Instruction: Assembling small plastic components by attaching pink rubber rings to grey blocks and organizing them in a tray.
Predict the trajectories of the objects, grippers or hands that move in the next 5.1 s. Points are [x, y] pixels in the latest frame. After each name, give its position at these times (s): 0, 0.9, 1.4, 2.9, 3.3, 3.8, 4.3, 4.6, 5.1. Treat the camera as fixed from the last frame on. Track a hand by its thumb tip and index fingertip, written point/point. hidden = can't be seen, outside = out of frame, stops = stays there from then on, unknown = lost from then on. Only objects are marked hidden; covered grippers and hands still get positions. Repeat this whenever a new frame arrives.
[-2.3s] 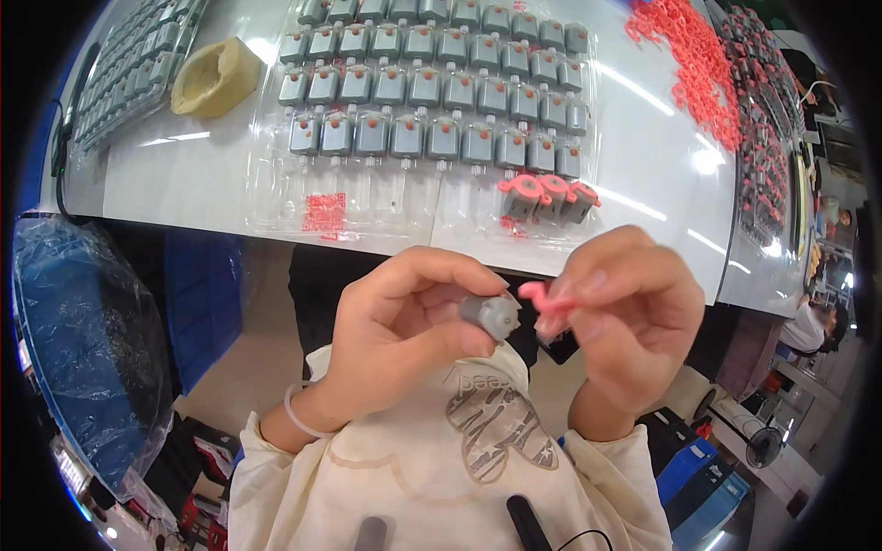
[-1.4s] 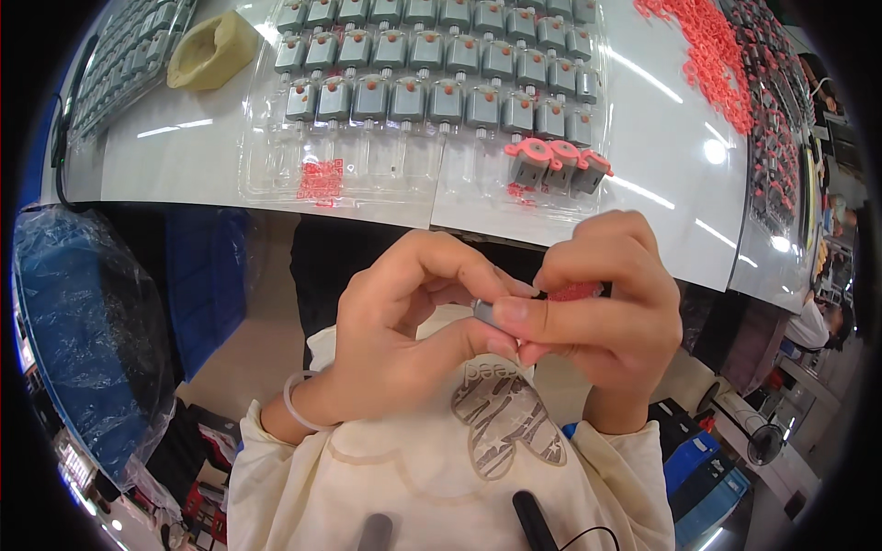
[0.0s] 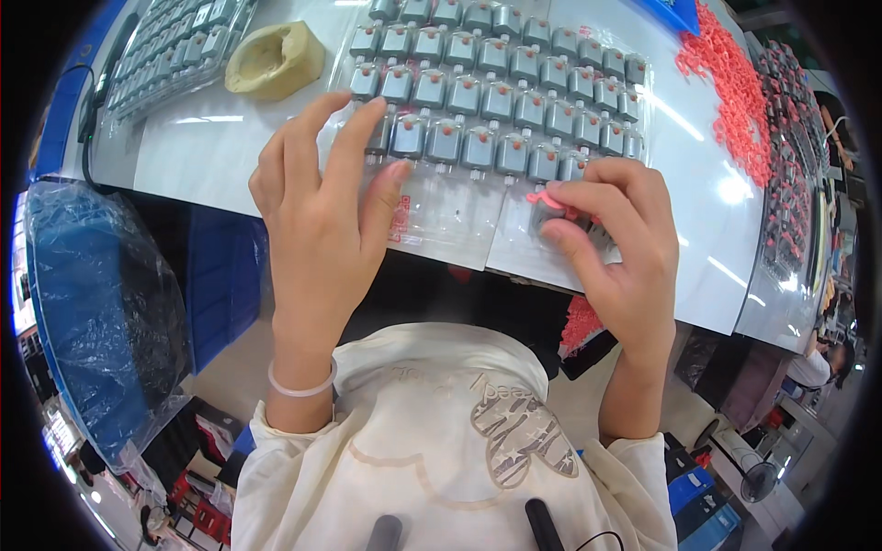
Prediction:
grey motor block: [376, 135] [369, 243] [533, 318] [550, 371] [548, 385] [541, 368] [520, 207] [524, 212] [515, 204]
pink rubber ring: hidden hidden [654, 293] [564, 374] [566, 389] [555, 368] [526, 194] [520, 191] [517, 186]
grey motor block: [408, 135] [408, 135] [408, 135] [408, 135] [408, 135] [408, 135] [408, 135] [408, 135] [401, 178]
left hand: [389, 167]/[379, 108] [360, 265]/[365, 186] [521, 348]/[533, 278] [568, 385]/[530, 326] [559, 399]/[539, 366] [548, 408]/[545, 305] [401, 174]/[393, 124] [423, 172]/[412, 110] [407, 197]/[389, 162]
right hand: [558, 227]/[571, 200] [725, 140]/[719, 122] [650, 274]/[658, 246] [563, 411]/[567, 360] [566, 421]/[569, 378] [548, 403]/[552, 339] [544, 217]/[535, 179] [540, 218]/[544, 187] [716, 136]/[710, 111]

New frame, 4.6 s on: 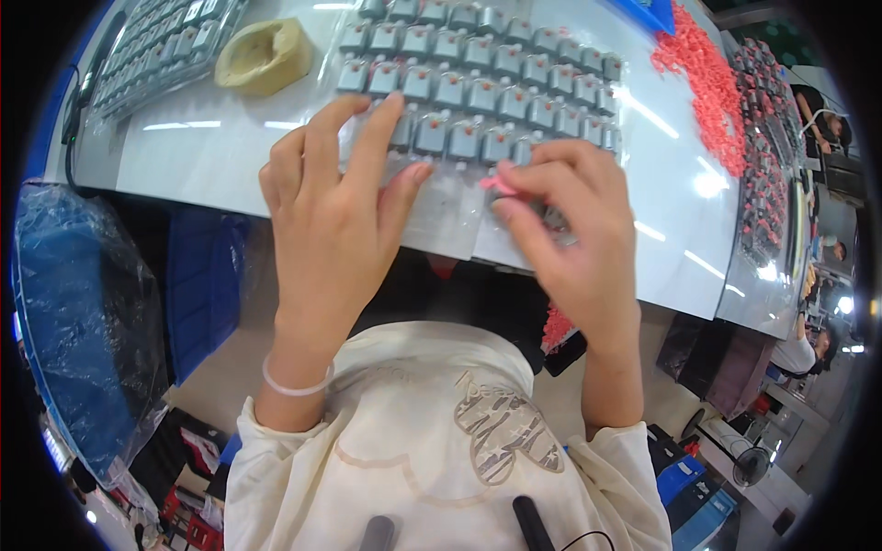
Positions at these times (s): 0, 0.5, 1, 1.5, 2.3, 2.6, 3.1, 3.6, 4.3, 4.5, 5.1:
grey motor block: [401, 131] [383, 173] [412, 272] [520, 303] [518, 346] [514, 360] [511, 347] [508, 288] [458, 190] stops
pink rubber ring: hidden hidden hidden [642, 266] [538, 347] [526, 362] [529, 350] [534, 274] [457, 168] [463, 172] [463, 172]
grey motor block: [431, 135] [431, 135] [431, 135] [431, 135] [431, 135] [431, 135] [431, 135] [431, 135] [431, 135] [427, 143] [276, 176]
left hand: [403, 169]/[393, 108] [390, 191]/[373, 157] [426, 309]/[411, 233] [513, 341]/[537, 280] [518, 367]/[519, 305] [535, 381]/[486, 330] [522, 371]/[490, 304] [445, 342]/[412, 217] [382, 158]/[424, 108] [408, 175]/[428, 127] [253, 185]/[262, 149]
right hand: [517, 209]/[520, 178] [685, 126]/[678, 103] [655, 73]/[653, 59] [671, 245]/[661, 239] [535, 372]/[555, 324] [525, 391]/[541, 356] [513, 402]/[531, 331] [526, 304]/[540, 247] [494, 205]/[486, 170] [564, 196]/[568, 162] [679, 70]/[678, 58]

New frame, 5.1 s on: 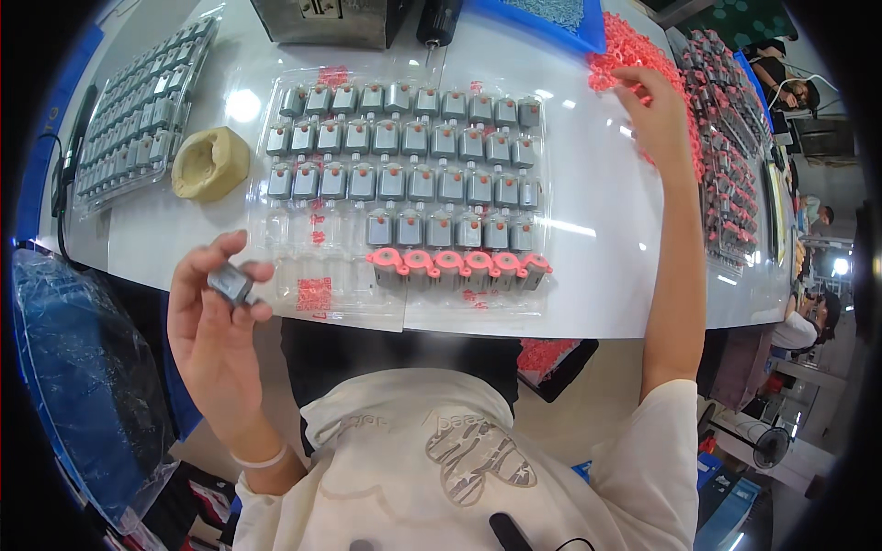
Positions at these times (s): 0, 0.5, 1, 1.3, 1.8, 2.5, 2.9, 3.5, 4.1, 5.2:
grey motor block: [230, 285] [293, 390] [384, 371] [436, 386] [445, 396] [450, 404] [422, 382] [361, 278] [358, 273] hidden
pink rubber ring: hidden [628, 99] [534, 284] [480, 401] [460, 397] [460, 403] [438, 380] [351, 265] [345, 257] [362, 258]
left hand: [214, 294]/[219, 258] [288, 411]/[300, 342] [379, 389]/[392, 337] [426, 408]/[436, 359] [447, 416]/[436, 366] [471, 419]/[419, 384] [440, 407]/[400, 367] [268, 324]/[264, 298] [306, 291]/[304, 267] [406, 246]/[379, 215]
right hand: [621, 91]/[621, 78] [630, 100]/[631, 98] [558, 294]/[548, 262] [506, 383]/[489, 394] [458, 413]/[464, 378] [467, 430]/[468, 398] [436, 423]/[432, 377] [373, 273]/[366, 260] [370, 269]/[378, 263] [562, 303]/[559, 291]

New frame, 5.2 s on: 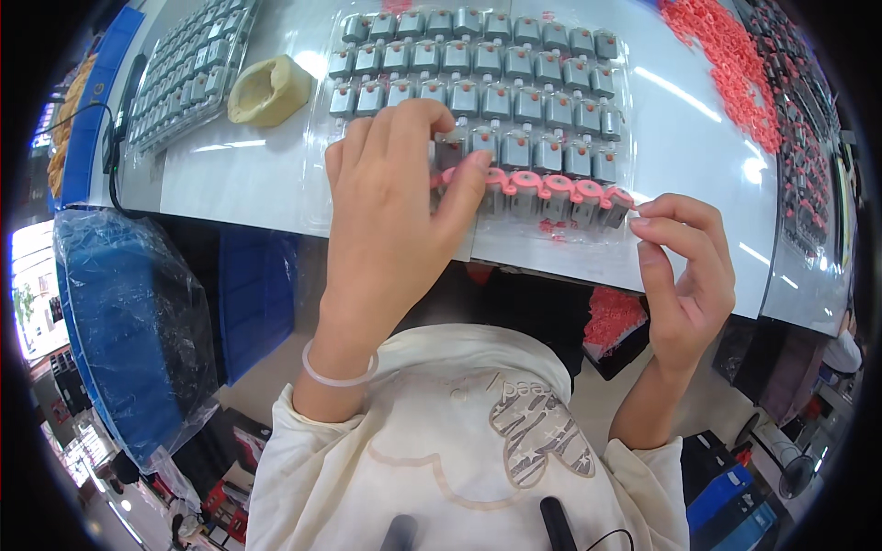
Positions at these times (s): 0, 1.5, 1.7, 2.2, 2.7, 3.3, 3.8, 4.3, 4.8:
grey motor block: [449, 149] [380, 127] [398, 126] [381, 148] [660, 260] [678, 230] [674, 222] stops
grey motor block: [484, 143] [458, 104] [472, 102] [691, 131] [701, 202] [688, 222] stops
left hand: [476, 164]/[446, 128] [379, 131]/[368, 102] [411, 133]/[404, 104] [390, 148]/[389, 118] [674, 283]/[670, 238] [657, 236]/[680, 202] [522, 152]/[569, 132] [528, 160]/[567, 138] [538, 155]/[570, 136]
right hand: [646, 244]/[644, 227] [487, 115]/[468, 78] [479, 117]/[478, 81] [675, 141]/[688, 113] [697, 219]/[704, 188] [688, 248]/[699, 208] [699, 237]/[704, 206] [704, 233]/[706, 212] [704, 232]/[706, 213]

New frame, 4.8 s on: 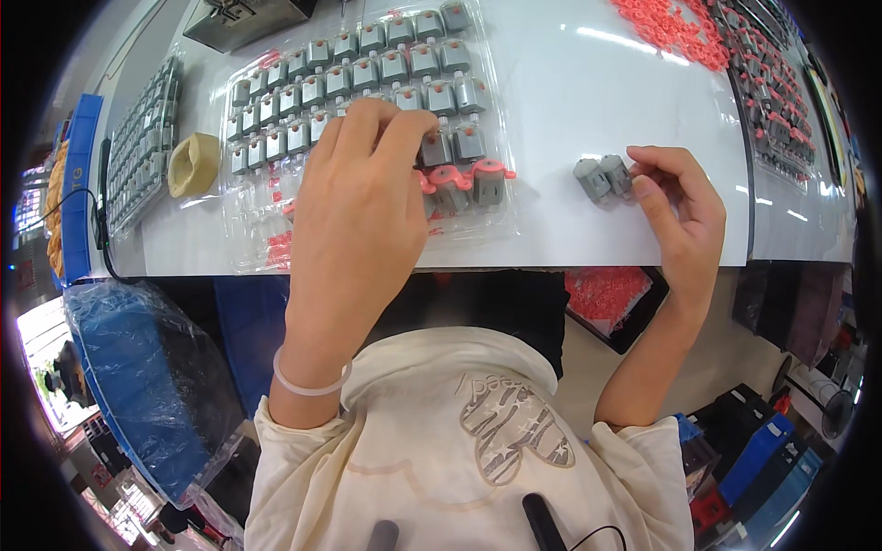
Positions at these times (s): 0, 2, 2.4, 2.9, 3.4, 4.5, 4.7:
left hand: [390, 158]/[422, 127] [417, 149]/[429, 129] [427, 126]/[414, 119] [456, 134]/[427, 124] [458, 140]/[419, 127] [457, 127]/[428, 119] [454, 128]/[429, 115]

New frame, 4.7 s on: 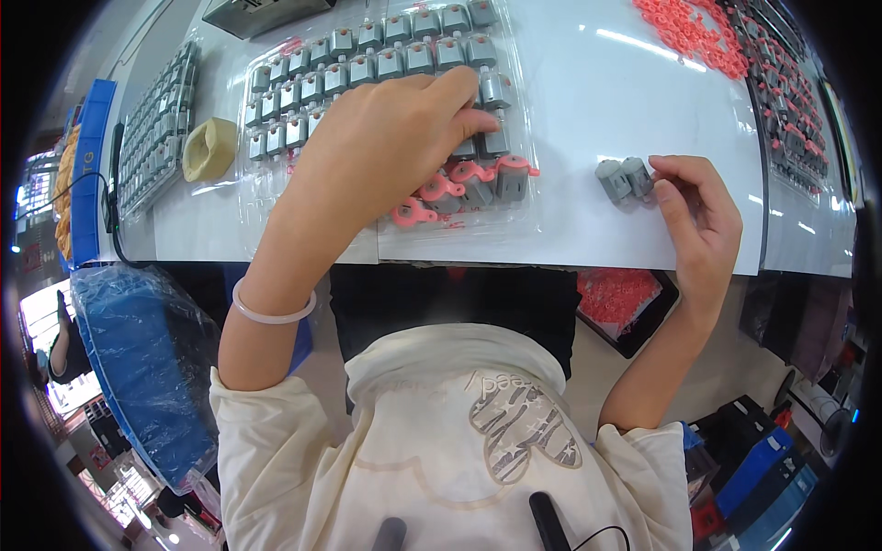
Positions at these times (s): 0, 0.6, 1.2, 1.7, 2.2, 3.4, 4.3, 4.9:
grey motor block: [411, 214] [411, 214] [409, 206] [412, 189] [412, 207] [408, 195] stops
pink rubber ring: [411, 214] [411, 214] [397, 208] [408, 173] hidden [407, 183] stops
grey motor block: hidden hidden hidden [267, 260] [278, 288] [296, 305] hidden hidden
grey motor block: hidden hidden hidden [262, 227] [276, 260] [297, 283] [549, 321] [665, 171]
left hand: [477, 123]/[453, 109] [467, 100]/[451, 92] [408, 29]/[393, 38] [243, 147]/[262, 149] [259, 193]/[279, 195] [285, 218]/[297, 218] [590, 405]/[581, 359] [477, 304]/[485, 285]
right hand: [661, 186]/[660, 166] [499, 261]/[492, 233] [415, 218]/[413, 192] [429, 182]/[430, 162] [443, 201]/[433, 174] [437, 202]/[427, 160] [595, 316]/[548, 251] [682, 183]/[680, 144]

